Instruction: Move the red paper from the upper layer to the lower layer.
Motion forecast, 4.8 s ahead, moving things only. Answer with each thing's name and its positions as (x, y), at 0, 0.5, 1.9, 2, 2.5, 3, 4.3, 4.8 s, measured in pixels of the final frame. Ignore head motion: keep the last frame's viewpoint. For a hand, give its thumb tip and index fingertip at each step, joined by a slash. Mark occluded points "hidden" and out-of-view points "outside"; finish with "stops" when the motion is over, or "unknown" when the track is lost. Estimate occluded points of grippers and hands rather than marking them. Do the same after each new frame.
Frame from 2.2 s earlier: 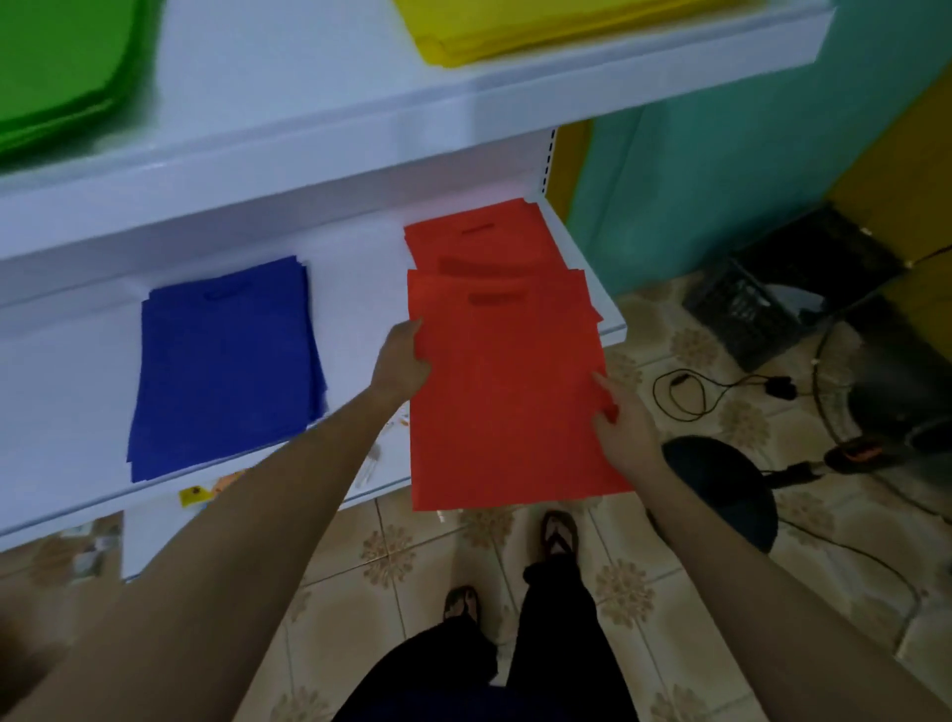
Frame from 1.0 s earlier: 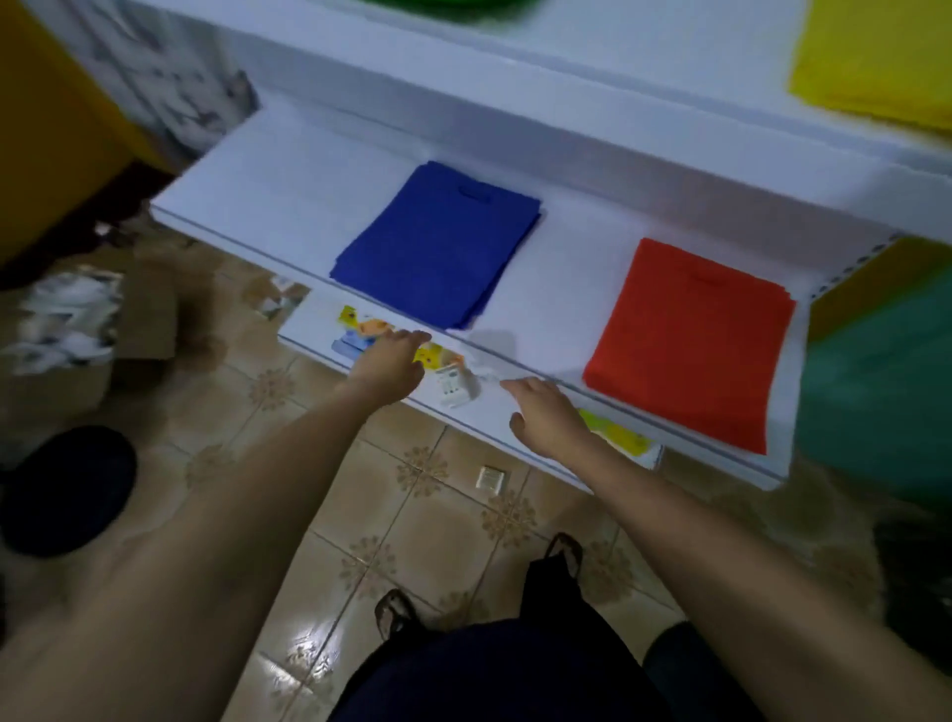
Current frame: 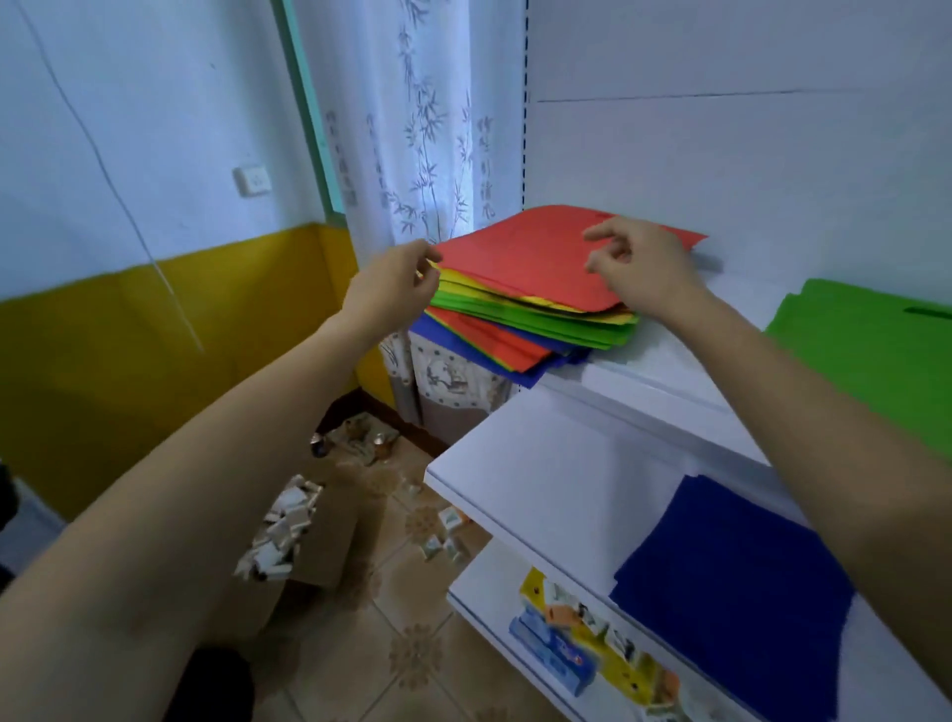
red bags with cut-out handle: (546, 253) (565, 262) (645, 330) (647, 336) (791, 562) outside outside outside
left hand: (438, 263)/(438, 253) (497, 234)/(495, 217) (553, 241)/(576, 223) (557, 237)/(583, 216) (665, 383)/(730, 348) outside outside outside
right hand: (594, 255)/(575, 238) (619, 241)/(643, 226) (674, 329)/(715, 298) (676, 336)/(712, 290) outside/(842, 698) outside outside outside

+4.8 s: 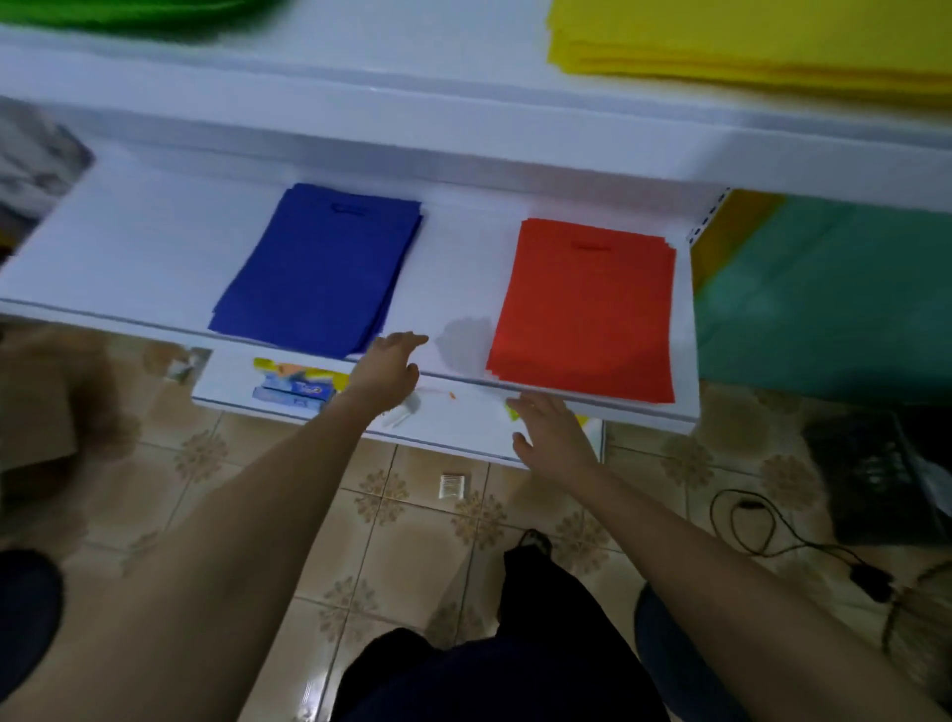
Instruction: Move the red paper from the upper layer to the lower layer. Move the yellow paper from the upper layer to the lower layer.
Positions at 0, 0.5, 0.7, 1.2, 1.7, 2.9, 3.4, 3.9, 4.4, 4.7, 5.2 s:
left hand: (410, 361)/(420, 329) outside outside outside outside outside outside outside outside outside outside
right hand: (516, 426)/(507, 389) (66, 524)/(53, 482) outside outside outside outside outside outside outside outside outside

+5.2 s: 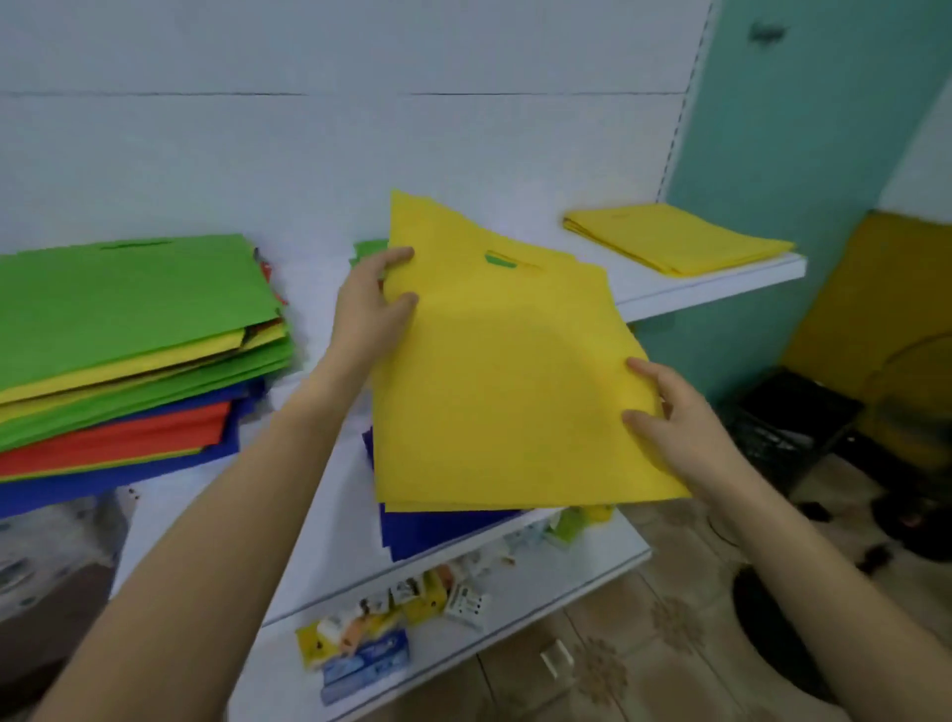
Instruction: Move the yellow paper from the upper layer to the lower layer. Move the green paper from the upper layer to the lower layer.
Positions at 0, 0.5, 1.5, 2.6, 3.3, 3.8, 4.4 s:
bunch of yellow bags: (509, 372) (682, 330) (681, 246) (652, 238) stops
green bag with cut-out handle: (126, 305) (126, 305) (126, 305) (126, 305) (126, 305) (151, 308) (212, 312)
left hand: (410, 298)/(408, 250) (597, 269)/(592, 233) (610, 230)/(595, 214) (440, 303)/(420, 286) outside outside (54, 320)/(49, 306)
right hand: (622, 406)/(623, 353) (778, 362)/(775, 324) (739, 236)/(727, 219) (577, 338)/(544, 309) (212, 278)/(176, 269) (220, 277)/(234, 250) (273, 289)/(284, 251)

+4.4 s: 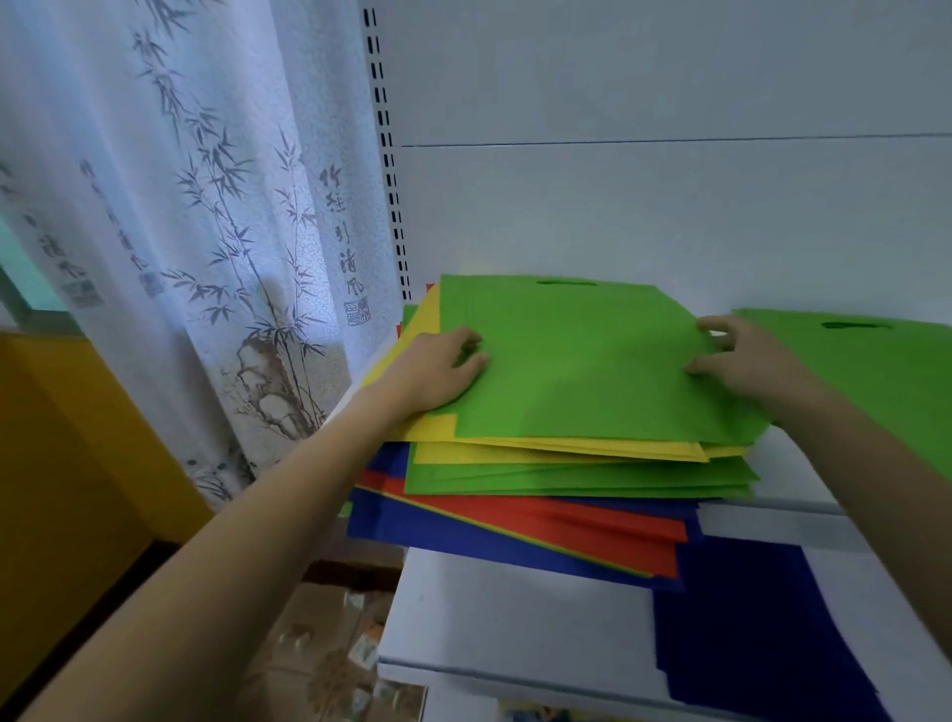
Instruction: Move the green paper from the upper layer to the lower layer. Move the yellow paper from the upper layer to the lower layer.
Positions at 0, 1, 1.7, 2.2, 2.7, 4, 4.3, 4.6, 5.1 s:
green bag with cut-out handle: (580, 360) (617, 382) outside outside outside outside hidden hidden hidden
green bag with cut-out handle: hidden (475, 324) (475, 324) (475, 324) (524, 339) (735, 381) (927, 380) outside (922, 399)
left hand: (487, 352)/(477, 334) (545, 337)/(528, 290) (827, 328)/(813, 292) (788, 321)/(763, 292) (503, 329)/(497, 301) (640, 303)/(635, 253) (798, 297)/(791, 250) (840, 321)/(830, 286) (762, 313)/(745, 278)
right hand: (682, 364)/(695, 320) (762, 419)/(748, 357) outside outside (753, 354)/(737, 322) (916, 433)/(912, 353) outside outside outside

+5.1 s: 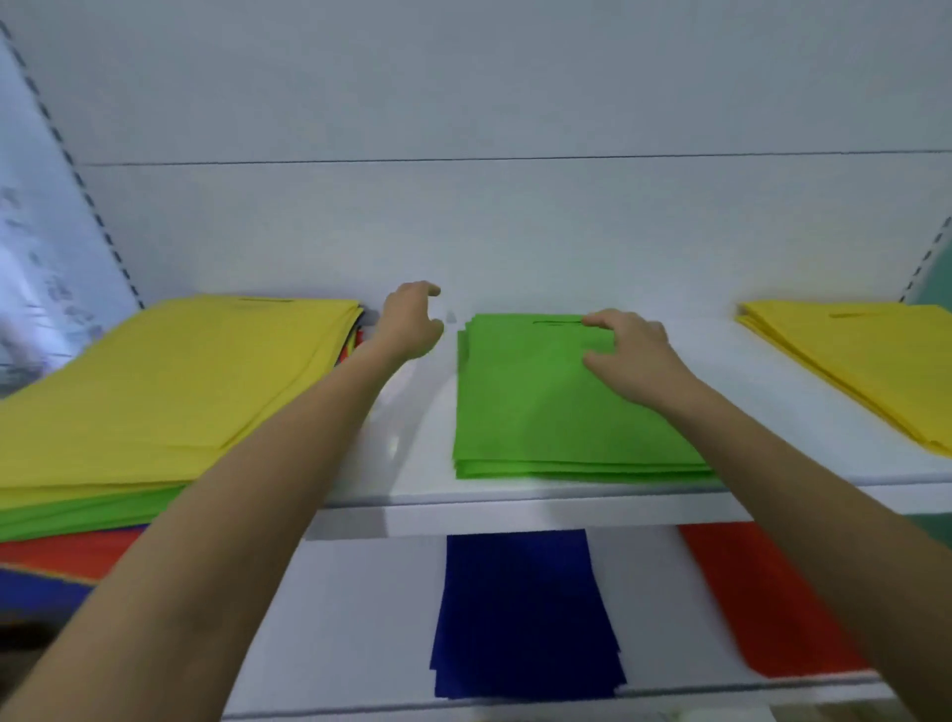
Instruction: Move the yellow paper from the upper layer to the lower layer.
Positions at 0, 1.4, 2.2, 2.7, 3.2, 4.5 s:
bunch of yellow bags: (171, 384) (270, 384) (315, 435) (369, 451) outside (902, 359)
left hand: (433, 319)/(428, 288) (85, 420)/(104, 385) (174, 381)/(163, 344) (188, 349)/(204, 297) outside/(777, 716) (829, 320)/(809, 295)
right hand: (586, 351)/(583, 314) (298, 426)/(332, 374) (347, 459)/(382, 420) (442, 578)/(425, 500) outside outside

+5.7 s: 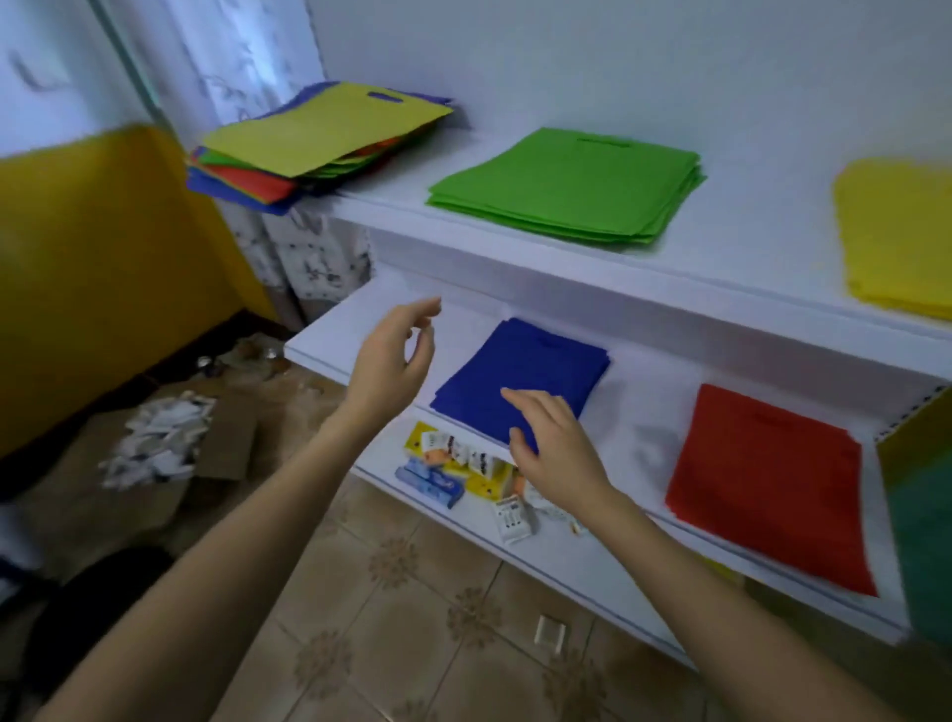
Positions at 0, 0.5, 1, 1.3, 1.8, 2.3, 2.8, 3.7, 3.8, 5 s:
single yellow bag: (324, 127) (324, 127) (324, 127) (324, 127) (316, 144) (314, 149) (354, 337) (864, 536) (938, 494) outside
left hand: (431, 327)/(438, 302) (155, 367)/(159, 347) (140, 102)/(150, 89) (229, 90)/(243, 74) (313, 115)/(316, 86) (308, 98)/(322, 60) (325, 246)/(348, 207) (793, 371)/(836, 325) (844, 339)/(882, 288) (884, 179)/(870, 159)
right hand: (514, 423)/(503, 385) (277, 415)/(274, 378) (179, 118)/(173, 87) (294, 111)/(320, 86) (307, 156)/(365, 136) (324, 190)/(341, 160) (335, 472)/(363, 435) outside outside outside

